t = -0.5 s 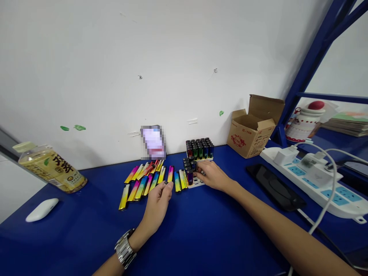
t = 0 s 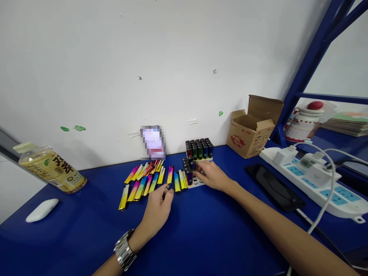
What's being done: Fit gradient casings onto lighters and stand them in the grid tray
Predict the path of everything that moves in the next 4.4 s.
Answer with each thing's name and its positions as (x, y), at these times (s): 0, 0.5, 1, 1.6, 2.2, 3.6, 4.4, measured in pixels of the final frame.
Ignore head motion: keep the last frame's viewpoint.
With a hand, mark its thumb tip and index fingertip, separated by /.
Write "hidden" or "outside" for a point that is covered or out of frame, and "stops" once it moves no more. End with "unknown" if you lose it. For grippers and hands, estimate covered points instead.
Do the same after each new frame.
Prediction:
gold gradient lighter: (166, 191) (170, 189) (190, 170) (196, 168) (196, 163) hidden hidden
silver-gold gradient lighter: (161, 176) (161, 176) (161, 176) (165, 185) (167, 187) (163, 190) (202, 165)
left hand: (173, 187)/(165, 199) (179, 185)/(177, 188) (175, 188)/(172, 172) (166, 188)/(167, 180) (167, 178)/(167, 178) (170, 183)/(162, 197) (158, 181)/(156, 173)
right hand: (194, 171)/(198, 173) (196, 167)/(199, 171) (200, 167)/(198, 166) (195, 168)/(192, 163) (196, 166)/(195, 158) (195, 168)/(193, 161) (209, 162)/(207, 164)

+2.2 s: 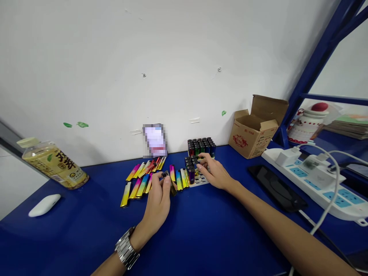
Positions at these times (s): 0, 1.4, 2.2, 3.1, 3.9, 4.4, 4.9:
silver-gold gradient lighter: (170, 185) (165, 188) (205, 164) (197, 171) (197, 173) hidden hidden
blue-gold gradient lighter: (157, 179) (157, 179) hidden (170, 187) (170, 190) (185, 185) (203, 171)
left hand: (169, 176)/(169, 176) (172, 182)/(164, 195) (161, 179)/(158, 171) (177, 182)/(176, 191) (181, 184)/(170, 200) (183, 194)/(184, 177) (167, 183)/(169, 176)
right hand: (199, 165)/(197, 157) (197, 167)/(195, 160) (212, 161)/(210, 163) (200, 164)/(208, 174) (200, 165)/(205, 172) (190, 181)/(187, 180) (204, 165)/(204, 169)

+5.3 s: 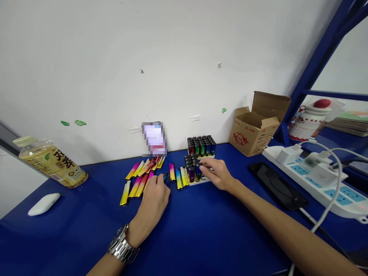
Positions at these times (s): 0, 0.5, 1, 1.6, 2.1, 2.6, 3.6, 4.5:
purple-gold gradient lighter: (166, 177) (165, 181) (163, 184) (164, 188) (164, 187) (176, 198) (200, 156) (200, 159)
magenta-gold gradient lighter: (172, 172) (172, 172) (172, 172) (172, 172) (172, 172) (172, 172) (169, 176) (164, 177)
left hand: (164, 182)/(166, 178) (163, 173)/(172, 185) (172, 177)/(168, 185) (171, 186)/(163, 194) (171, 185)/(163, 193) (186, 200)/(179, 194) (166, 182)/(167, 182) (170, 173)/(170, 181)
right hand: (201, 167)/(199, 167) (201, 165)/(207, 175) (201, 163)/(211, 173) (200, 163)/(211, 173) (201, 163)/(207, 173) (176, 203)/(176, 197) (202, 155)/(197, 152) (203, 159)/(199, 154)

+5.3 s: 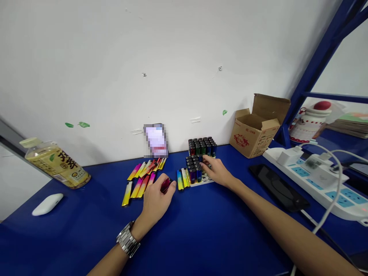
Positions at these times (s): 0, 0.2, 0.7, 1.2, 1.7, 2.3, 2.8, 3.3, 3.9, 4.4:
magenta-gold gradient lighter: (166, 185) (165, 185) (164, 185) (179, 180) (210, 155) (204, 163) stops
pink-gold gradient lighter: (151, 179) (151, 179) (151, 179) (151, 179) (153, 176) (170, 182) (166, 181) (164, 183) (165, 187) (168, 184)
left hand: (174, 181)/(168, 188) (168, 185)/(166, 189) (167, 184)/(166, 189) (179, 186)/(179, 175) (164, 183)/(161, 176) (167, 187)/(170, 183) (164, 172)/(171, 184) (173, 177)/(167, 189) (172, 182)/(162, 195) (177, 183)/(170, 188)
right hand: (201, 162)/(206, 167) (201, 162)/(207, 166) (200, 162)/(205, 168) (187, 182)/(187, 173) (217, 151)/(216, 153) (205, 162)/(202, 163) (203, 168)/(201, 154) (202, 168)/(199, 156) (203, 168)/(199, 156) (203, 167)/(204, 154)

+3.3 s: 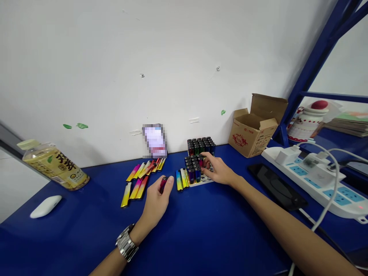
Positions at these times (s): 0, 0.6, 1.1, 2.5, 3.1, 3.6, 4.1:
pink-gold gradient lighter: (163, 184) (164, 188) (167, 185) (205, 166) stops
red-gold gradient lighter: (143, 186) (143, 186) (143, 186) (152, 179) (167, 177) (167, 188) (168, 184)
left hand: (172, 178)/(166, 189) (171, 183)/(162, 196) (176, 184)/(169, 189) (160, 183)/(159, 178) (170, 178)/(170, 177) (176, 183)/(167, 194) (176, 181)/(172, 188)
right hand: (201, 168)/(198, 156) (202, 168)/(198, 156) (202, 167)/(202, 155) (203, 165)/(202, 166) (203, 173)/(212, 172) (204, 173)/(211, 171) (208, 165)/(211, 166)

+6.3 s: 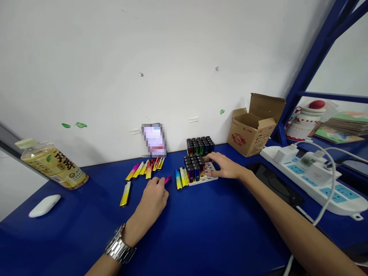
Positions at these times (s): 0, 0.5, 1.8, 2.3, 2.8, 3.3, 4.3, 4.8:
pink-gold gradient lighter: (167, 181) (160, 178) (181, 176) (186, 171) (174, 209) (185, 174) (185, 174) hidden
red-gold gradient lighter: (148, 171) (148, 171) (148, 171) (151, 177) (151, 169) (150, 169) (152, 180) (168, 186)
white grid tray: (202, 172) (189, 173) (183, 171) stops
left hand: (161, 187)/(165, 182) (165, 172)/(161, 185) (176, 190)/(183, 173) (153, 176)/(148, 181) (153, 174)/(153, 171) (155, 172)/(152, 172) (159, 175)/(153, 185) (175, 183)/(168, 185)
right hand: (206, 173)/(204, 164) (193, 178)/(191, 168) (189, 174)/(186, 174) (189, 172)/(186, 172) (178, 204)/(178, 197) (187, 177)/(183, 174) (189, 174)/(188, 172) (183, 188)/(182, 179)

